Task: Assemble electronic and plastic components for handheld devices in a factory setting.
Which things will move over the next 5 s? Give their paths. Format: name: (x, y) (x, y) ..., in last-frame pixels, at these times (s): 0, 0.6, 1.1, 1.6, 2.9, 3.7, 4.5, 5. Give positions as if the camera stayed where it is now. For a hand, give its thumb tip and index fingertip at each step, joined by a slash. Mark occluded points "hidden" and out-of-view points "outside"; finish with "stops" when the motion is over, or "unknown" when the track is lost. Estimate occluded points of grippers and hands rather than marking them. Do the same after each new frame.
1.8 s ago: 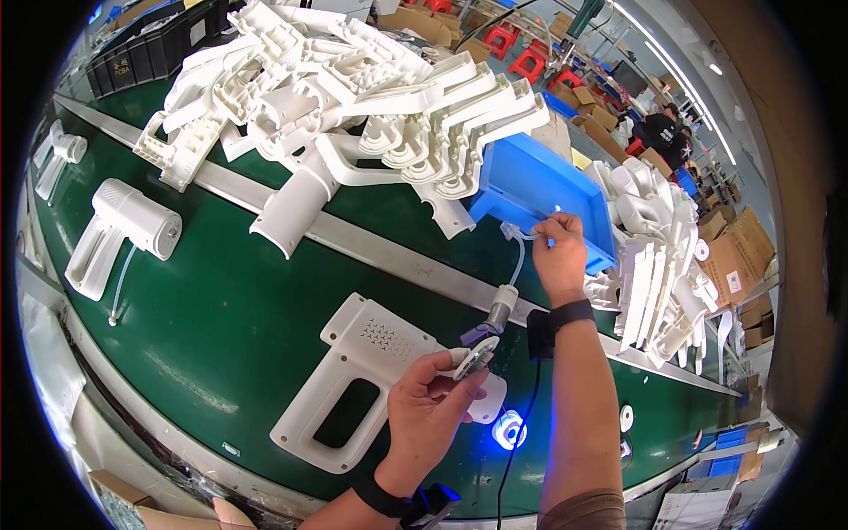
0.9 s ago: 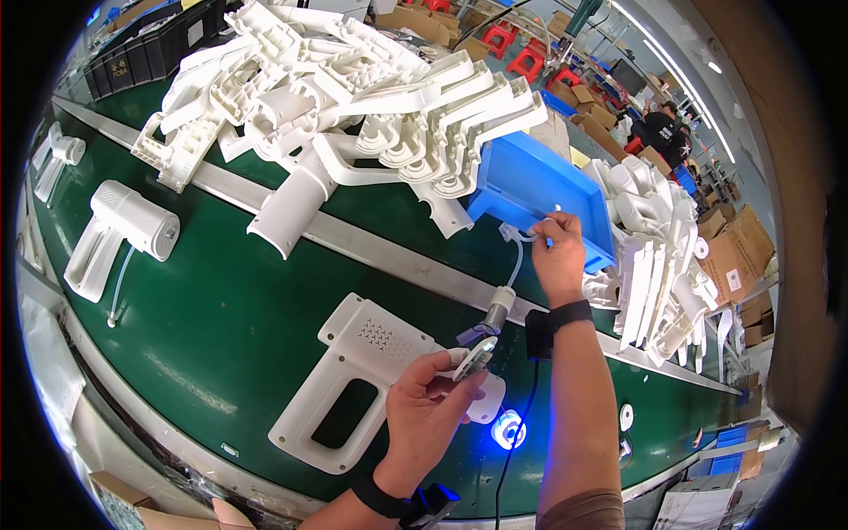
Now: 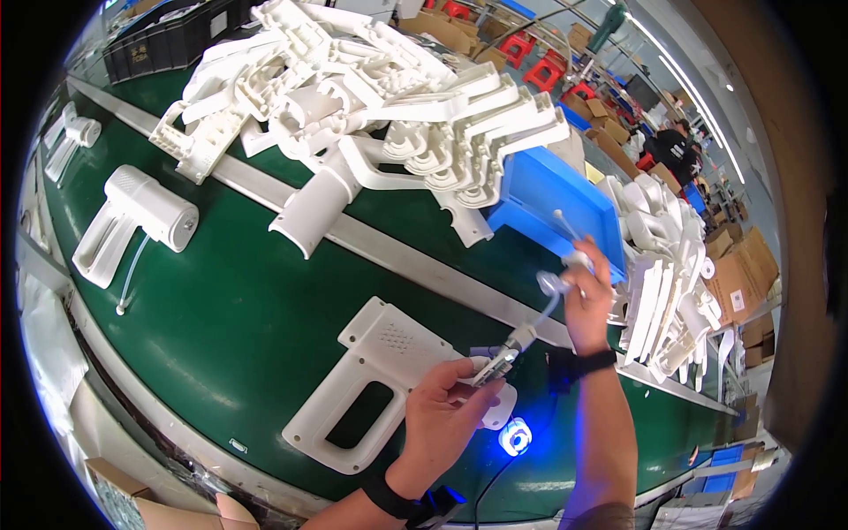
circuit board assembly with pump, tube and LED: (494, 367) (492, 371) (498, 371) (486, 365) (488, 364) (482, 359) (547, 433) hidden
black-faced panel assembly with pump and tube: hidden hidden hidden hidden hidden (593, 473) (732, 464) hidden
left hand: (498, 386)/(486, 368) (505, 384)/(496, 360) (508, 386)/(499, 362) (489, 383)/(478, 357) (492, 384)/(484, 361) (480, 372)/(472, 352) (522, 470)/(526, 432) unknown
right hand: (579, 281)/(570, 278) (580, 425)/(585, 414) (578, 413)/(571, 420) (539, 424)/(530, 437) (591, 348)/(593, 339) (633, 455)/(631, 460) (732, 462)/(739, 451) unknown

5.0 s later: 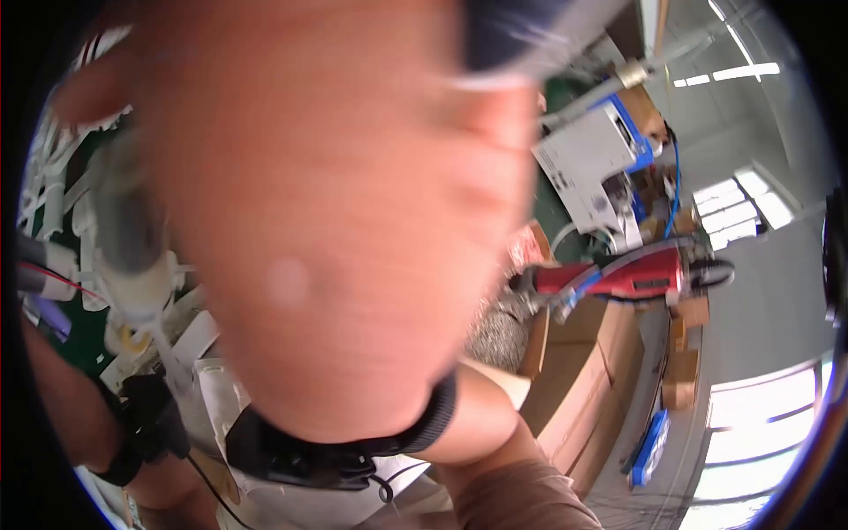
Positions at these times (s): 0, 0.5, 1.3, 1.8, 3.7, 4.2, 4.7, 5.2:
circuit board assembly with pump, tube and LED: hidden hidden (469, 413) (586, 342) (634, 176) (653, 174) (655, 177) (665, 181)
black-faced panel assembly with pump and tube: (530, 33) outside (610, 480) (647, 392) (654, 177) (657, 172) (662, 174) (671, 175)

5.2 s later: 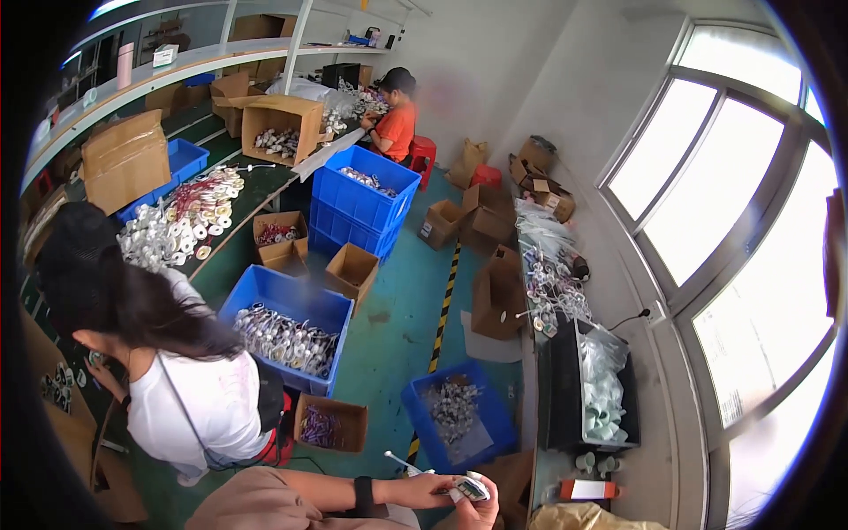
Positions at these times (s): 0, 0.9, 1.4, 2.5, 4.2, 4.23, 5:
circuit board assembly with pump, tube and LED: (468, 489) (455, 265) (373, 143) (338, 127) stops
black-faced panel assembly with pump and tube: (480, 485) (468, 237) (415, 114) hidden hidden hidden hidden
left hand: (458, 502)/(466, 491) (464, 254)/(469, 257) (417, 122)/(420, 130) (379, 200)/(377, 204) (434, 139)/(434, 140) (432, 143)/(433, 145) (417, 137)/(415, 138)
right hand: (457, 492)/(472, 473) (464, 239)/(479, 224) (498, 230)/(500, 231) (498, 208)/(498, 213) (457, 163)/(455, 164) (457, 160)/(456, 161) (427, 122)/(425, 123)

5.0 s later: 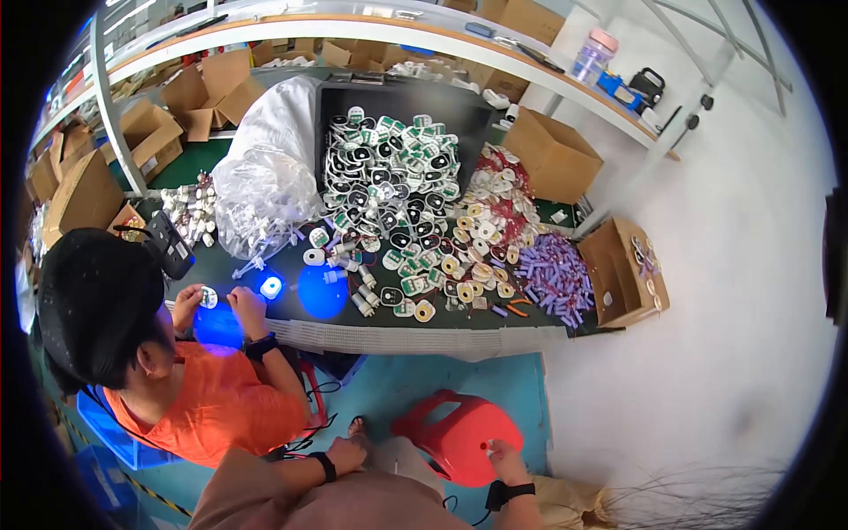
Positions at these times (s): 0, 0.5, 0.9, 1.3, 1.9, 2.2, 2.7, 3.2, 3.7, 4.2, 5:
red plastic stool: (461, 435) (443, 393) (443, 393) (443, 393) (443, 393) (443, 393) (443, 393) (443, 393) (443, 393) (443, 393) hidden
white plate with yellow LED ring: (424, 311) (424, 311) (424, 311) (424, 311) (424, 311) (424, 311) (426, 303) (458, 322) stops
white panel with green circuit board and wired LED: hidden hidden hidden hidden hidden hidden hidden hidden hidden (406, 295) (478, 222)
left hand: (358, 461)/(356, 456) (373, 409)/(375, 403) (435, 398)/(434, 395) (421, 394)/(416, 395) (431, 360)/(426, 355) (416, 317)/(400, 311) (424, 307)/(414, 303) (457, 317)/(449, 313) (403, 289)/(392, 276) (413, 299)/(397, 283) (481, 227)/(468, 206)
right hand: (487, 454)/(490, 444) (489, 352)/(491, 351) (502, 328)/(505, 338) (503, 326)/(500, 331) (514, 308)/(510, 300) (524, 308)/(521, 301) (472, 312)/(470, 311) (479, 314)/(475, 309) (492, 289)/(489, 283) (523, 264)/(521, 262) (525, 274)/(523, 271)

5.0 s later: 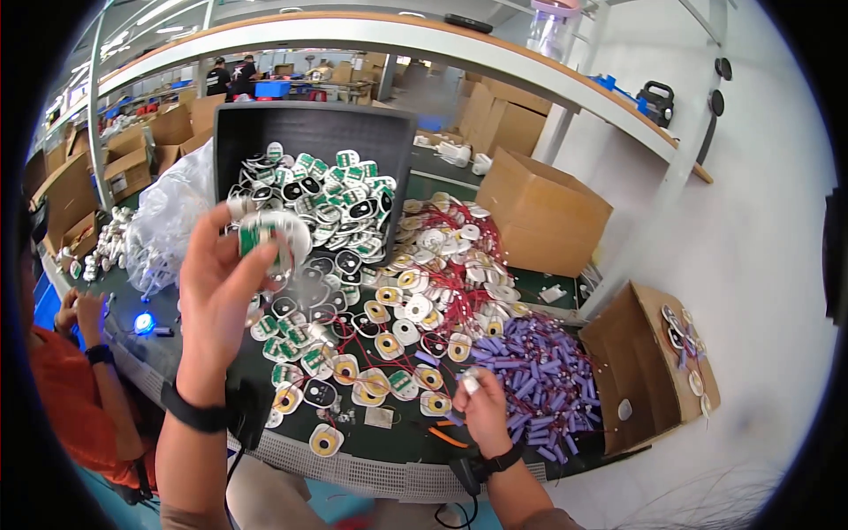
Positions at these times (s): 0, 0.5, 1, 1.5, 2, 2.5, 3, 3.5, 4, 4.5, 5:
white panel with green circuit board and wired LED: (272, 241) (326, 389) (318, 396) (314, 404) (321, 406) (322, 411) (320, 405) (319, 396) stops
left hand: (268, 249)/(253, 208) (324, 399)/(325, 389) (318, 398)/(312, 392) (312, 399)/(315, 407) (311, 390)/(324, 400) (318, 395)/(327, 403) (320, 407)/(319, 400) (310, 404)/(316, 398) stops
right hand: (469, 381)/(467, 376) (348, 393)/(343, 384) (332, 400)/(331, 385) (329, 409)/(321, 393) (341, 399)/(335, 384) (343, 403)/(333, 388) (340, 407)/(334, 393) (343, 408)/(334, 393) (340, 409)/(331, 395) stops

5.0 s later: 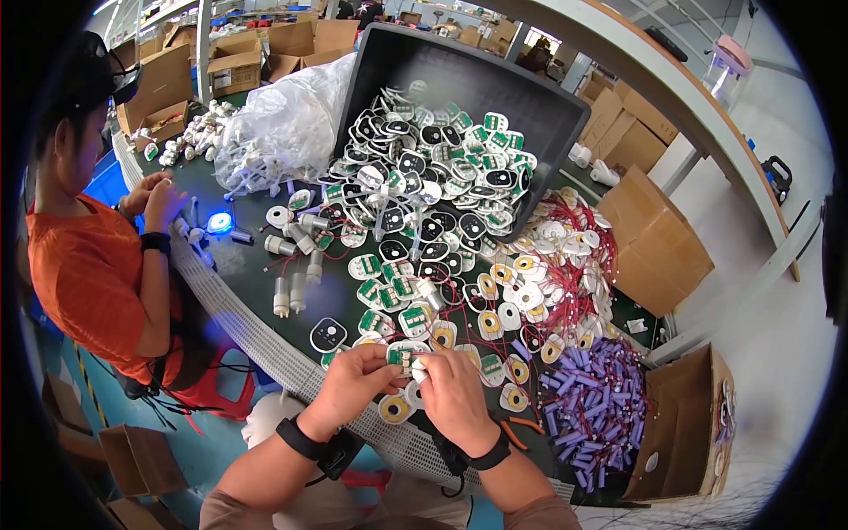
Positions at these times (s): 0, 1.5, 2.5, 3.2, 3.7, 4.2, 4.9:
white panel with green circuit board and wired LED: (407, 358) (373, 320) (369, 315) (243, 161) (242, 195) (232, 216) (232, 216)
left hand: (397, 369)/(400, 360) (359, 329)/(367, 323) (347, 325)/(354, 315) (216, 171)/(233, 161) (243, 202)/(237, 198) (342, 270)/(340, 269) (378, 363)/(367, 340)
right hand: (425, 378)/(426, 361) (464, 373)/(467, 358) (464, 371)/(462, 357) (432, 382)/(432, 355) (448, 401)/(446, 386) (464, 420)/(463, 408) (526, 418)/(526, 409)

